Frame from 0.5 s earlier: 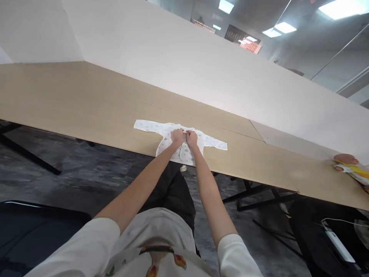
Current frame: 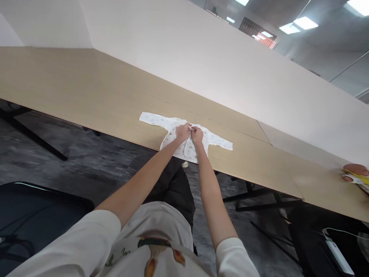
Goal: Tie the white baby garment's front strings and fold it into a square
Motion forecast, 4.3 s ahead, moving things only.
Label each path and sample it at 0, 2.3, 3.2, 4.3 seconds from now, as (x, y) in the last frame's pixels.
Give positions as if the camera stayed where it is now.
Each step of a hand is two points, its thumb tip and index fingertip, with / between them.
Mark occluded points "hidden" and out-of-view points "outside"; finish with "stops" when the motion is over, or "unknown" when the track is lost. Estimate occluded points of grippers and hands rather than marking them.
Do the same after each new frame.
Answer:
left hand: (188, 130)/(192, 127) (190, 135)/(189, 135) stops

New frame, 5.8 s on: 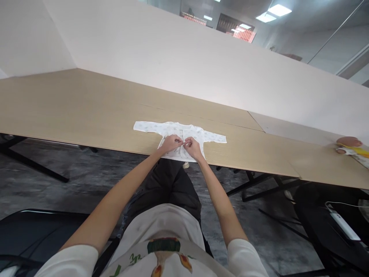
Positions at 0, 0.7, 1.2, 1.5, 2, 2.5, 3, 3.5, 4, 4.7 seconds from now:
left hand: (182, 143)/(182, 143) (182, 144)/(183, 144) (184, 145)/(185, 141) (183, 145)/(184, 143) (184, 139)/(183, 140) (184, 131)/(186, 130) stops
right hand: (185, 145)/(186, 142) (186, 144)/(187, 142) (192, 142)/(191, 139) (187, 139)/(191, 136) (192, 129)/(190, 130) (193, 129)/(194, 127) (188, 130)/(188, 128) (190, 128)/(188, 129) (188, 131)/(189, 126) (188, 132)/(187, 130)

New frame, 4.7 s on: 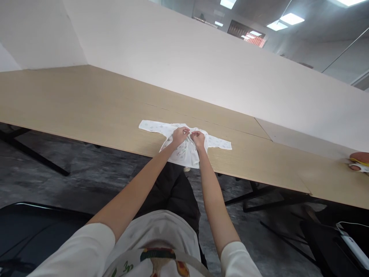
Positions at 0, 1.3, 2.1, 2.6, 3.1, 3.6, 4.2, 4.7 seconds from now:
left hand: (188, 133)/(190, 131) (187, 138)/(189, 138) (188, 138)/(189, 138) (187, 138)/(187, 138) (186, 137)/(187, 139) (183, 136)/(182, 142) (185, 148)/(186, 148) (185, 148)/(186, 147)
right hand: (192, 135)/(192, 133) (192, 138)/(191, 135) (189, 139)/(190, 137) (192, 140)/(191, 138) (192, 140)/(189, 137) (190, 140)/(186, 140) (190, 147)/(189, 142) (191, 146)/(189, 141)

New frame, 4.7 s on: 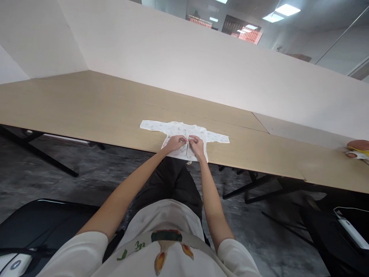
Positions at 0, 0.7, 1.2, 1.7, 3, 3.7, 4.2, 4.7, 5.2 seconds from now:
white patterned baby garment: (185, 140) (185, 140) (185, 141) (186, 140) (187, 132) stops
left hand: (185, 143)/(187, 142) (186, 142)/(186, 141) (186, 142)/(186, 140) (185, 143)/(186, 143) (162, 115)/(160, 115) (158, 131)/(156, 129) (142, 131)/(147, 130) (144, 128)/(142, 128) (143, 130)/(142, 126)
right hand: (190, 141)/(189, 137) (188, 143)/(187, 138) (188, 144)/(187, 139) (188, 143)/(186, 143) (214, 121)/(215, 123) (214, 141)/(217, 140) (231, 146)/(229, 143) (235, 144)/(236, 143) (220, 130)/(221, 125)

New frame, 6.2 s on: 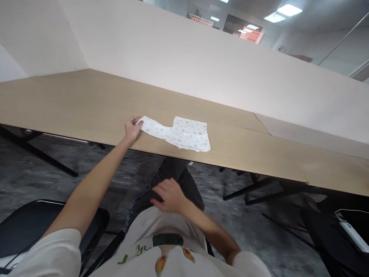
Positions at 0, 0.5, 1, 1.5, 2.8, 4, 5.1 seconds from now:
left hand: (142, 123)/(142, 119) (197, 132)/(199, 129) (175, 141)/(179, 141) (171, 141)/(173, 141) (174, 127)/(175, 127) (170, 126)/(172, 128) (172, 128)/(173, 129)
right hand: (155, 189)/(155, 180) (146, 219)/(147, 214) (168, 194)/(164, 194) (189, 174)/(185, 174) (209, 139)/(207, 138) (207, 136)/(207, 135) (207, 136)/(206, 136)

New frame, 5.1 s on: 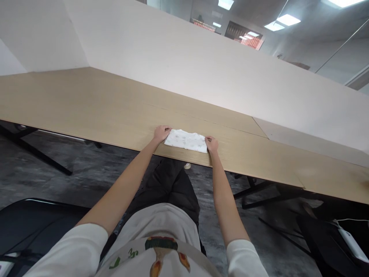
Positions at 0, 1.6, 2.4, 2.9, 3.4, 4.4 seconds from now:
white patterned baby garment: (186, 141) (186, 142) (186, 142) (186, 140) (198, 109) (183, 144)
left hand: (171, 129)/(172, 130) (170, 130)/(171, 130) (171, 130)/(171, 130) (173, 132)/(173, 131) (177, 83)/(176, 83) unknown

